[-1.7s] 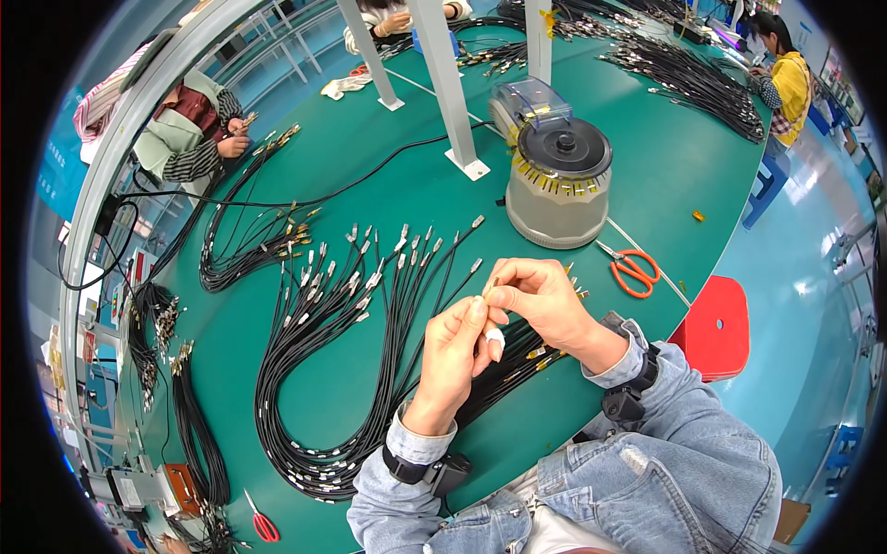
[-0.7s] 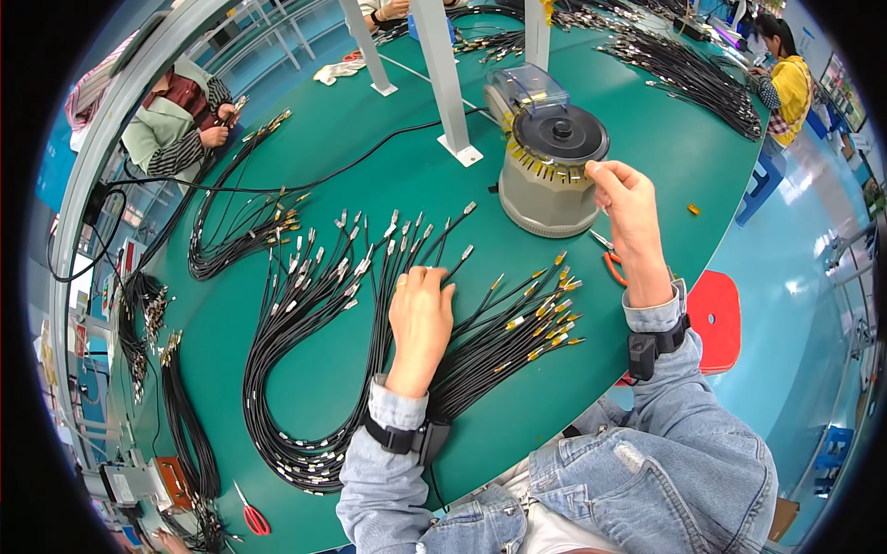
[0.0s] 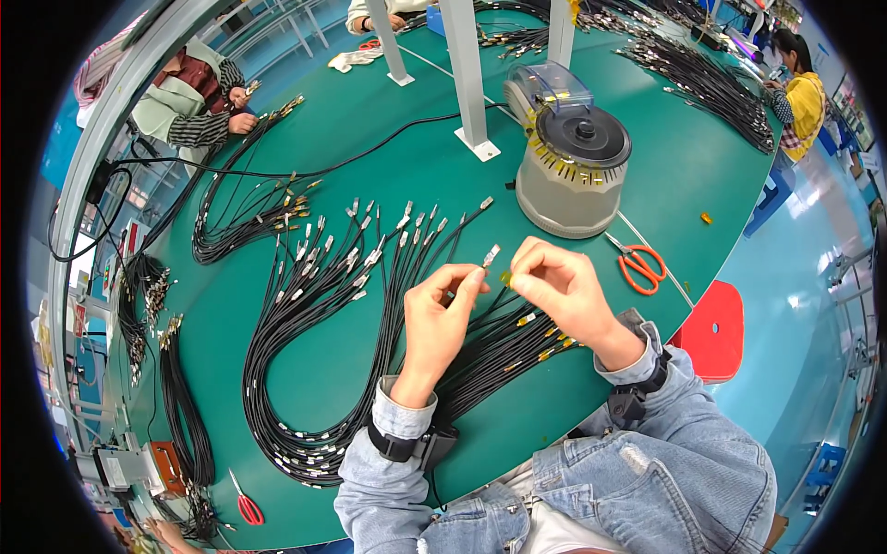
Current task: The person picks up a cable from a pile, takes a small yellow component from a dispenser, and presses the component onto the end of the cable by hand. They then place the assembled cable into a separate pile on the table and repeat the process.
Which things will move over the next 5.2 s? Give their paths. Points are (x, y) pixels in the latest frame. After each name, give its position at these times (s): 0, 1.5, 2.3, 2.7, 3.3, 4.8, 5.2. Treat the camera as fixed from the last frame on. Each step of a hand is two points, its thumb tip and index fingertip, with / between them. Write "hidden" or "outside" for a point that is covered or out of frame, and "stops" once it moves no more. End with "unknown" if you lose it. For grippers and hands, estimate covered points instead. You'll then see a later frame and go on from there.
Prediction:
black cable with metal connector: (486, 265) (497, 278) (496, 275) (497, 279) (492, 283) stops
small yellow tape piece: (507, 278) (501, 278) (497, 278) (498, 278) (494, 280) stops
left hand: (481, 279)/(482, 273) (493, 294)/(486, 288) (488, 292)/(488, 266) (489, 292)/(488, 270) (481, 288)/(487, 294) (476, 288)/(493, 298) (479, 290)/(498, 306)
right hand: (517, 283)/(523, 288) (506, 285)/(514, 289) (505, 291)/(511, 290) (503, 289)/(507, 290) (501, 291)/(503, 287) (500, 290)/(497, 291) (496, 285)/(492, 289)

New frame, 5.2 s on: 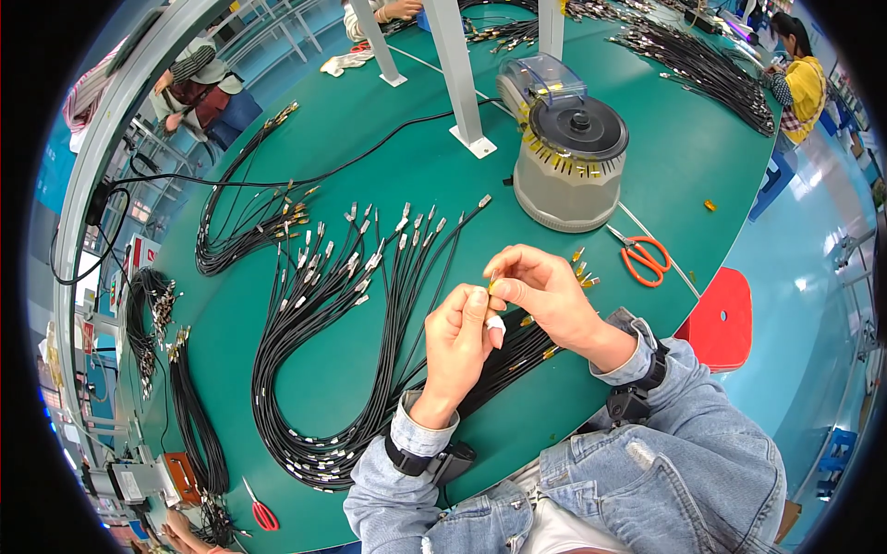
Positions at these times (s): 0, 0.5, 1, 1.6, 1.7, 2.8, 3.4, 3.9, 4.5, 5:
black cable with metal connector: (489, 289) (508, 289) (503, 292) (503, 292) (503, 292) hidden hidden hidden hidden hidden
black cable with metal connector: hidden hidden (455, 232) (502, 230) (501, 219) (499, 267) stops
small yellow tape piece: (492, 283) (510, 286) (510, 282) (510, 282) (510, 282) hidden hidden hidden hidden hidden
small yellow tape piece: hidden hidden (595, 169) (571, 199) (560, 204) (498, 272) stops
left hand: (480, 291)/(499, 306) (500, 294)/(505, 303) (444, 284)/(436, 276) (495, 259)/(495, 255) (501, 229)/(500, 222) unknown
right hand: (496, 286)/(493, 290) (553, 225)/(541, 233) (601, 165)/(597, 175) (580, 206)/(578, 211) (569, 213)/(568, 220) (508, 283)/(522, 285) stops

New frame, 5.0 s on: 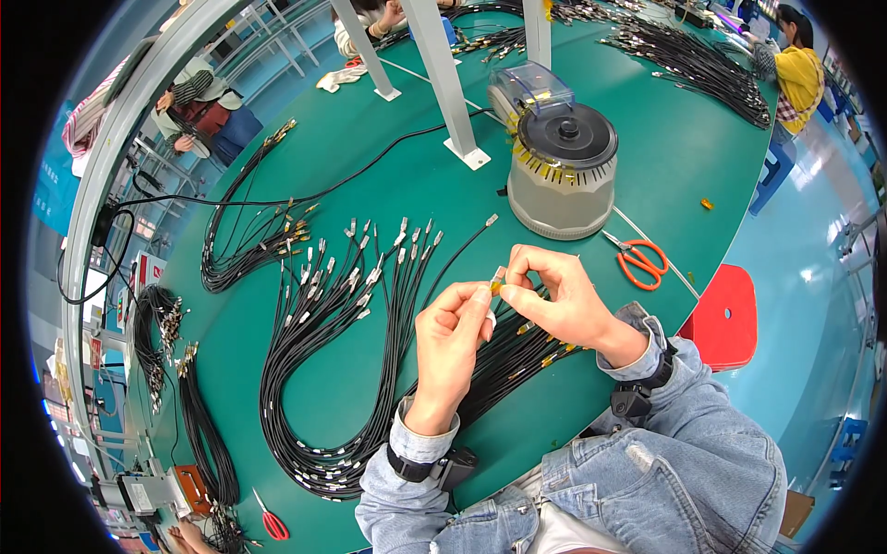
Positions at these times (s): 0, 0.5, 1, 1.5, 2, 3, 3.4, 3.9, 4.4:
black cable with metal connector: (498, 278) (494, 276) (498, 278) (496, 277) (485, 280) (482, 287) (488, 286) (490, 288) (489, 280)
left hand: (485, 293)/(496, 291) (484, 293)/(493, 290) (487, 293)/(495, 290) (487, 291)/(493, 291) (470, 290)/(484, 304) (466, 289)/(489, 312) (466, 288)/(492, 311) (468, 290)/(492, 320) (486, 295)/(491, 299)
right hand: (505, 294)/(519, 297) (502, 294)/(517, 298) (501, 298)/(515, 300) (503, 294)/(515, 297) (505, 299)/(509, 298) (504, 298)/(509, 298) (497, 303)/(503, 299) (498, 299)/(500, 303) (508, 276)/(504, 267)

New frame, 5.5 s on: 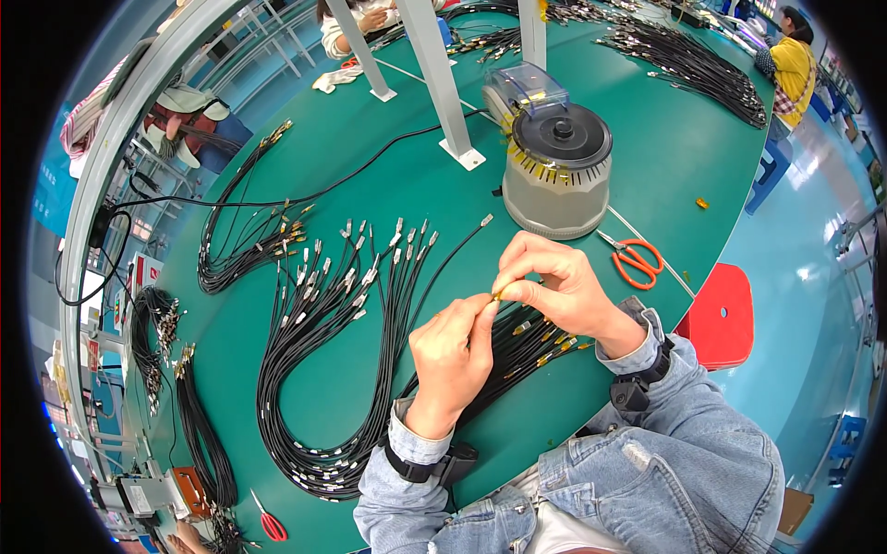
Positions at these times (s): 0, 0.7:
left hand: (493, 304)/(489, 302) (492, 307)/(505, 324)
right hand: (505, 299)/(500, 291) (510, 316)/(507, 301)

